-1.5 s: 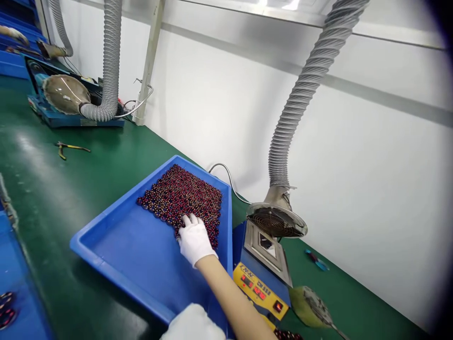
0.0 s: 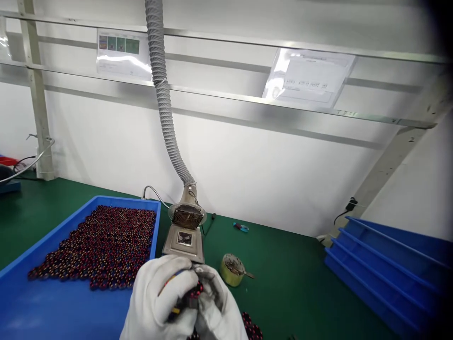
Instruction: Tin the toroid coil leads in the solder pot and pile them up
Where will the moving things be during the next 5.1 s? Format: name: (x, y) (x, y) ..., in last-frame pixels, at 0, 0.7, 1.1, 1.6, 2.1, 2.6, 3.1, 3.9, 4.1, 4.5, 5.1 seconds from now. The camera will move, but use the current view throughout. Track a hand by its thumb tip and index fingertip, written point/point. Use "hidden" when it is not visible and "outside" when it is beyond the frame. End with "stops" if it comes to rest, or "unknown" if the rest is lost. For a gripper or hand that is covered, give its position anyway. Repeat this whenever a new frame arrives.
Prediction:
red and copper wound toroid coil: (194, 292) (191, 293) (191, 293) (189, 285) (186, 287) (184, 290) (192, 291) (190, 296) (189, 294) (186, 286) (186, 296)
left hand: (182, 293)/(194, 277) (183, 292)/(191, 281) (188, 295)/(198, 277) (181, 287)/(187, 280) (176, 282)/(181, 284) (169, 274)/(175, 279) (185, 298)/(191, 288) (165, 284)/(168, 271) (177, 297)/(184, 294) (186, 285)/(193, 268) (173, 276)/(175, 272)
right hand: (203, 291)/(194, 272) (219, 281)/(211, 274) (189, 289)/(189, 273) (192, 275)/(189, 275) (183, 289)/(184, 280) (190, 283)/(187, 277) (197, 283)/(192, 277) (190, 287)/(191, 278) (191, 286)/(194, 279) (182, 303)/(190, 298) (183, 308)/(191, 303)

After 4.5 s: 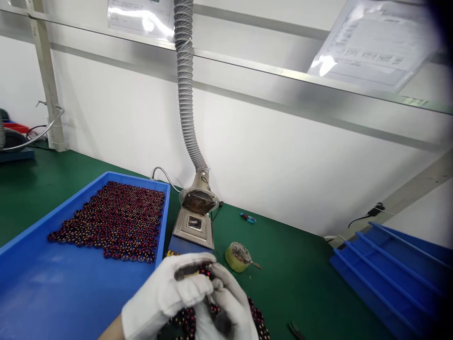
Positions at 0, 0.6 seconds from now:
red and copper wound toroid coil: (207, 275) (206, 284)
left hand: (210, 276)/(214, 258) (193, 263)/(195, 259)

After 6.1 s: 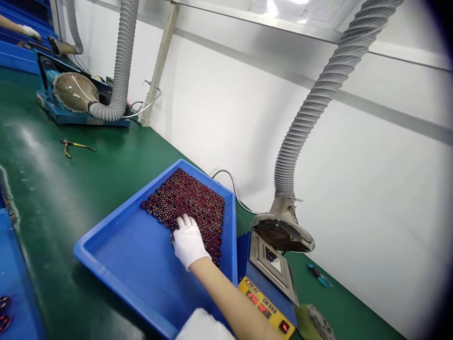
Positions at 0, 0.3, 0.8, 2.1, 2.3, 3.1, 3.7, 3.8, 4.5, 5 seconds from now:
right hand: (171, 242)/(172, 238) (222, 260)/(216, 245) outside outside outside outside outside outside outside outside

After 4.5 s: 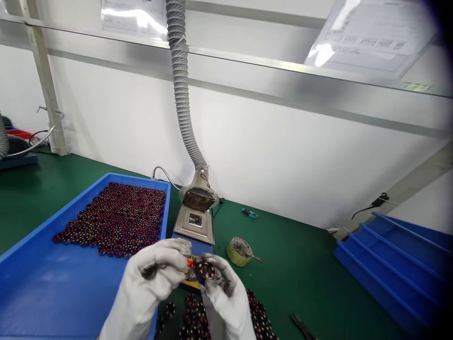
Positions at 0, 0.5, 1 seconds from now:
left hand: (176, 268)/(182, 265) (183, 247)/(188, 244) (190, 260)/(188, 244)
right hand: (203, 276)/(206, 261) (206, 284)/(212, 280) (204, 284)/(215, 281)

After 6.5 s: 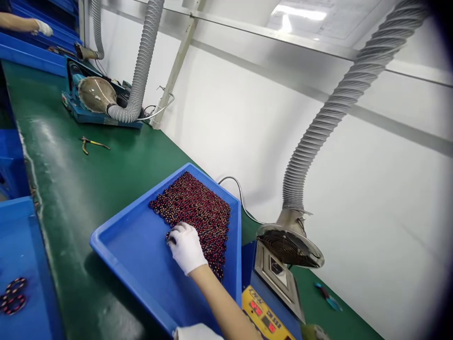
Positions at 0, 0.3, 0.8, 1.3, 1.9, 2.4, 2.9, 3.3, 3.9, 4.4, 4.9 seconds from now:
right hand: (170, 241)/(169, 240) (189, 235)/(187, 223) outside outside unknown

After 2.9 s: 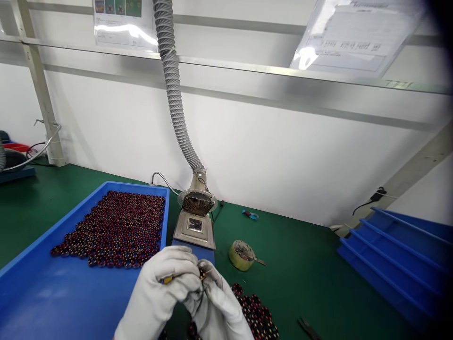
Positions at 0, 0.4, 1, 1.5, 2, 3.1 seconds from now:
red and copper wound toroid coil: (201, 275) (200, 277) (196, 281) (202, 281) stops
left hand: (192, 283)/(199, 281) (193, 284)/(201, 278) (181, 267)/(188, 271) (200, 291)/(207, 283) (188, 291)/(199, 293) (175, 257)/(178, 249)
right hand: (199, 278)/(198, 267) (197, 280)/(195, 267) (205, 278)/(197, 270) (202, 275)/(194, 266) (208, 276)/(198, 267) (201, 290)/(205, 290)

